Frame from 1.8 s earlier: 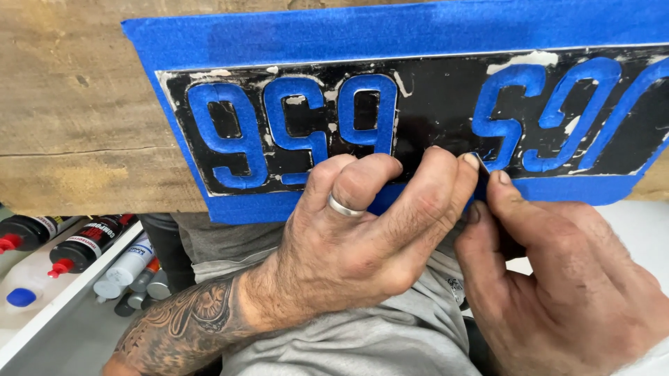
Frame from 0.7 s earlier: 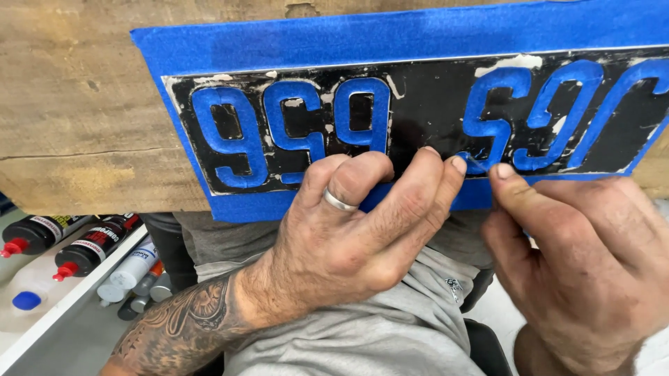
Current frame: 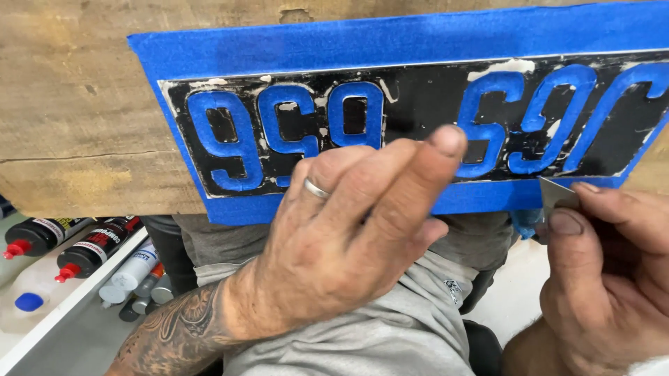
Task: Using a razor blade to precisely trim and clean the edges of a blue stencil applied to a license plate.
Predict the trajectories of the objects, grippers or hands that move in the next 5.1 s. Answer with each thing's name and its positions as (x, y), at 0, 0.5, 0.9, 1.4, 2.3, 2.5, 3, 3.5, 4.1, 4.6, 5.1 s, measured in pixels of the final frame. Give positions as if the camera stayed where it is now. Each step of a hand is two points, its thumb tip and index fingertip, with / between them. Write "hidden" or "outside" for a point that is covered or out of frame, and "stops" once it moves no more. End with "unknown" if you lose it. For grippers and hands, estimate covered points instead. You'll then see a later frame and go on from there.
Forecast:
steel razor blade: (557, 198) (590, 219) (624, 236) (623, 218) (545, 271) (537, 301) hidden hidden (634, 211) (598, 209) (576, 200)
left hand: (436, 211)/(452, 143) (506, 249)/(509, 251) (531, 280)/(570, 276) (546, 323)/(546, 322) (551, 242)/(556, 194) (543, 228)/(539, 232) (513, 178)/(543, 149) (486, 206)/(557, 45) (577, 208)/(615, 159) (603, 177)/(593, 158) (607, 168)/(592, 152)
right hand: (566, 205)/(592, 193) (607, 219)/(632, 205) (650, 240)/outside (636, 222)/(664, 214) (556, 282)/(567, 258) (542, 300)/(543, 277) (668, 151)/(655, 119) outside (630, 212)/outside (597, 223)/(633, 212) (584, 213)/(601, 200)

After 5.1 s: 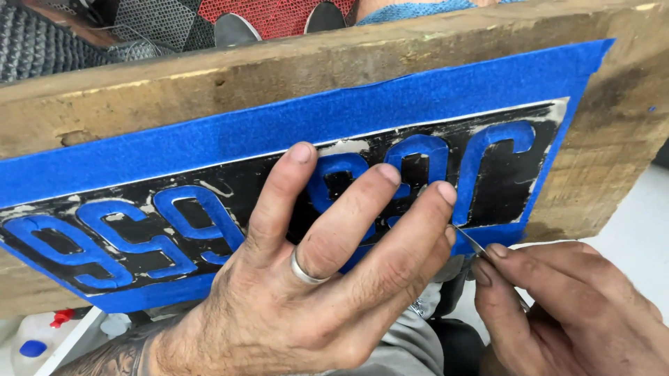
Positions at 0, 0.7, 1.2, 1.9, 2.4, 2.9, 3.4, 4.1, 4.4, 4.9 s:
left hand: (451, 251)/(444, 225) (449, 247)/(445, 218) (456, 251)/(447, 218) (455, 252)/(441, 219) (418, 274)/(417, 254) (441, 255)/(434, 228) (451, 254)/(435, 219) (449, 257)/(438, 221) stops
right hand: (487, 259)/(497, 249) (499, 242)/(493, 250) (485, 262)/(500, 252) (476, 268)/(502, 247) (493, 277)/(513, 253) (479, 256)/(506, 241) (487, 267)/(500, 241) (490, 256)/(511, 236) (491, 255)/(511, 234) (498, 267)/(503, 240)

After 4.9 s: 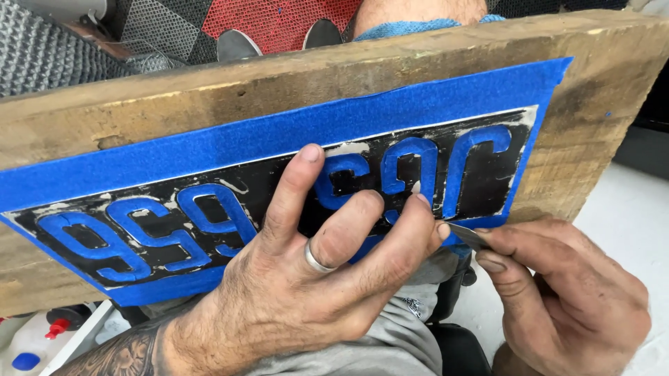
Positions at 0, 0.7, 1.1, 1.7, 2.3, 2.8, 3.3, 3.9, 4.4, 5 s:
black license plate with blue tape: (282, 204) (282, 204) (282, 204) (282, 204) (282, 204) (291, 197) (249, 210) (187, 231) (173, 227) (162, 224)
steel razor blade: (468, 237) (470, 231) (471, 242) (631, 270) (586, 254) (592, 230) (494, 255) (320, 299) (289, 290) (374, 201)
left hand: (442, 247)/(428, 212) (444, 245)/(430, 210) (438, 248)/(432, 216) (415, 336)/(385, 360) (260, 288)/(270, 277) (173, 335)/(237, 279) (182, 302)/(185, 285) (189, 278)/(198, 261) (185, 269)/(194, 241) (210, 259)/(202, 223)
right hand: (486, 257)/(491, 233) (482, 243)/(494, 227) (486, 255)/(494, 236) (644, 275)/(630, 263) (569, 267)/(592, 258) (578, 225)/(580, 205) unknown

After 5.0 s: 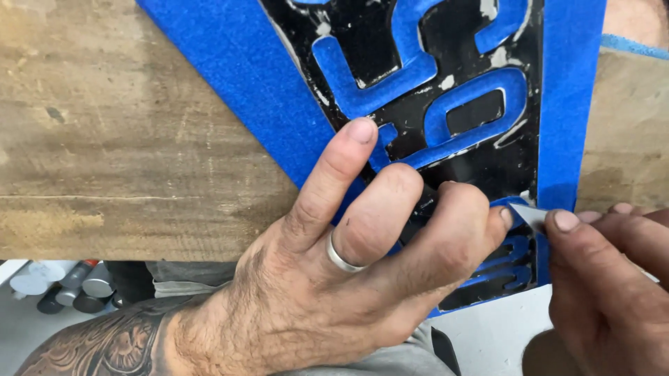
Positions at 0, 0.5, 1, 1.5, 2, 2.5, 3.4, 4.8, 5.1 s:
steel razor blade: (533, 217) (536, 215) (543, 221) (553, 222) (529, 217) (536, 211) (531, 215) (544, 218) (540, 219)
left hand: (503, 232)/(498, 186) (510, 222)/(494, 178) (496, 217)/(514, 184) (510, 211)/(513, 188) (497, 214)/(507, 204) (497, 217)/(517, 200) (513, 219)/(522, 198) (518, 228)/(536, 208) (522, 225)/(537, 207)
right hand: (566, 224)/(560, 215) (561, 234)/(557, 222) (554, 236)/(569, 227) (565, 227)/(584, 228) (556, 232)/(547, 223) (600, 229)/(552, 209) (551, 242)/(552, 220) (558, 229)/(564, 218) (542, 242)/(558, 225)

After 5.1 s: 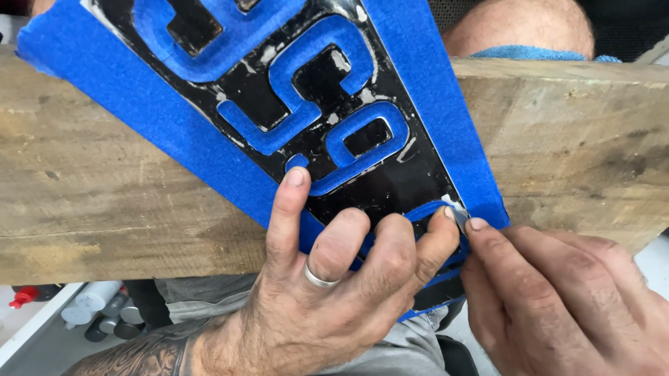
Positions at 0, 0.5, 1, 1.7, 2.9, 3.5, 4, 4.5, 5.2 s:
steel razor blade: (462, 219) (463, 220) (469, 230) (490, 219) (488, 215) (496, 211) (487, 214) (496, 218) (483, 214)
left hand: (435, 227)/(446, 210) (438, 230)/(447, 210) (441, 237)/(452, 212) (411, 254)/(469, 212) (416, 253)/(462, 211) (424, 247)/(464, 214) (412, 257)/(460, 214) (410, 253)/(474, 212) (406, 255)/(460, 211)
right hand: (466, 240)/(476, 224) (474, 222)/(475, 225) (482, 229)/(483, 231) (490, 228)/(500, 216) (498, 221)/(509, 205) (511, 223)/(526, 198) (502, 219)/(507, 201) (517, 226)/(511, 195) (499, 219)/(506, 196)

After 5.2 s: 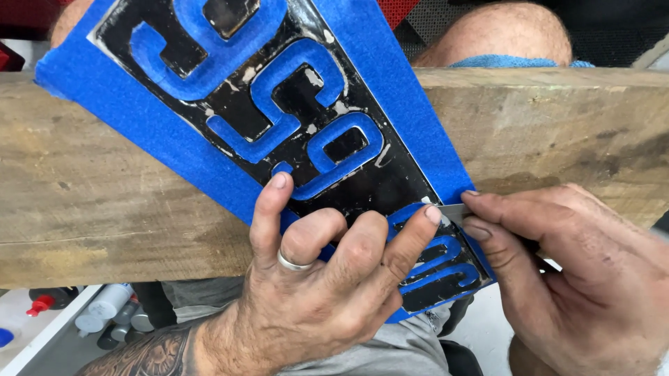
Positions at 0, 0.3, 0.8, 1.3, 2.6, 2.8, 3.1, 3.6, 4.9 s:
left hand: (381, 253)/(430, 210) (386, 253)/(441, 215) (384, 255)/(422, 211) (381, 254)/(426, 210) (376, 249)/(423, 208) (379, 254)/(429, 211) (380, 263)/(413, 224) (381, 249)/(418, 210) (381, 254)/(411, 215)
right hand: (469, 218)/(474, 195) (482, 219)/(489, 195) (467, 218)/(470, 194) (462, 213)/(466, 193) (460, 213)/(464, 196) (461, 220)/(467, 198) (475, 220)/(482, 193) (464, 218)/(464, 193) (452, 214)/(465, 197)

